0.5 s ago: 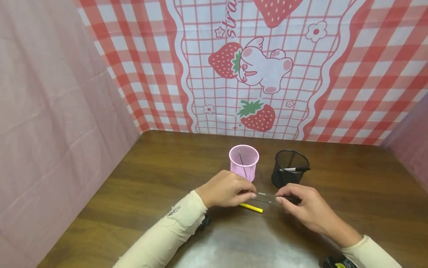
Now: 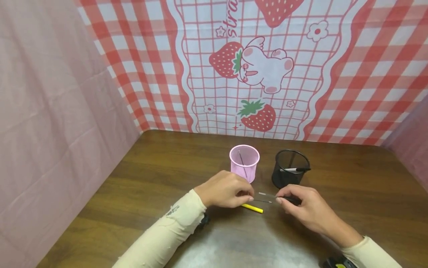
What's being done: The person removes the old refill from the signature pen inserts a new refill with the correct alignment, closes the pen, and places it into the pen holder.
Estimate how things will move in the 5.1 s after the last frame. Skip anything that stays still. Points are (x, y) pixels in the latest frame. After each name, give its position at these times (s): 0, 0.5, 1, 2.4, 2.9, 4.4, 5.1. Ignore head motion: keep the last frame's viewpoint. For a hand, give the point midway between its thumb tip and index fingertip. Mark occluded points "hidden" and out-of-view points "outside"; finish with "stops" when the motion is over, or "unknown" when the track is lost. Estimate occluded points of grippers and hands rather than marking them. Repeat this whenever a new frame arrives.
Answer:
yellow pen barrel: (251, 208) (251, 208) (253, 208) (253, 207) (255, 202) (255, 191) (256, 185)
left hand: (255, 198) (251, 204) (250, 205) (250, 207) (250, 202) (252, 192) (252, 185)

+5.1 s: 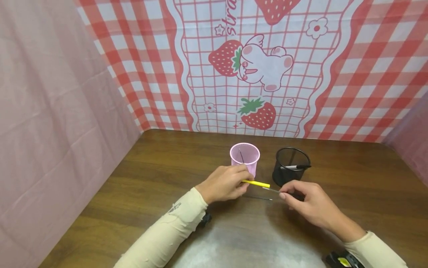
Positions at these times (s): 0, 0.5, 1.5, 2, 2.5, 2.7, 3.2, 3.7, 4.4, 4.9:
yellow pen barrel: (256, 183) (256, 180) (257, 180) (260, 184) (265, 187) stops
left hand: (253, 183) (252, 179) (253, 180) (255, 183) (261, 186) stops

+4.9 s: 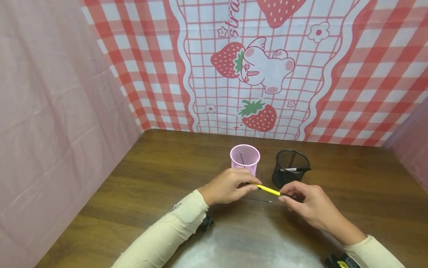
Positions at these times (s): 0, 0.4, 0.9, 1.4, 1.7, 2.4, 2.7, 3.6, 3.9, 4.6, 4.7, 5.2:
black pen grip section with refill: (292, 197) (292, 198) (293, 198) (293, 198) (293, 197) (294, 194) (294, 196) (291, 189) stops

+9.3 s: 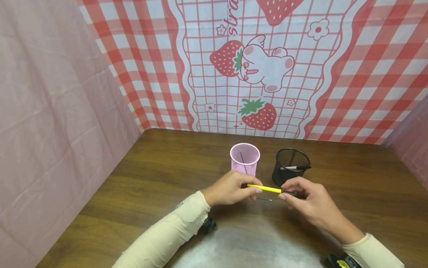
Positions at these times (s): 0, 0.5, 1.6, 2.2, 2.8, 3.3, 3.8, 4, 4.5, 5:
black pen grip section with refill: (293, 194) (293, 191) (290, 188) (290, 190) (288, 191) (290, 186) (289, 186) stops
right hand: (284, 192) (287, 189) (290, 189) (289, 189) (290, 191) (290, 185) stops

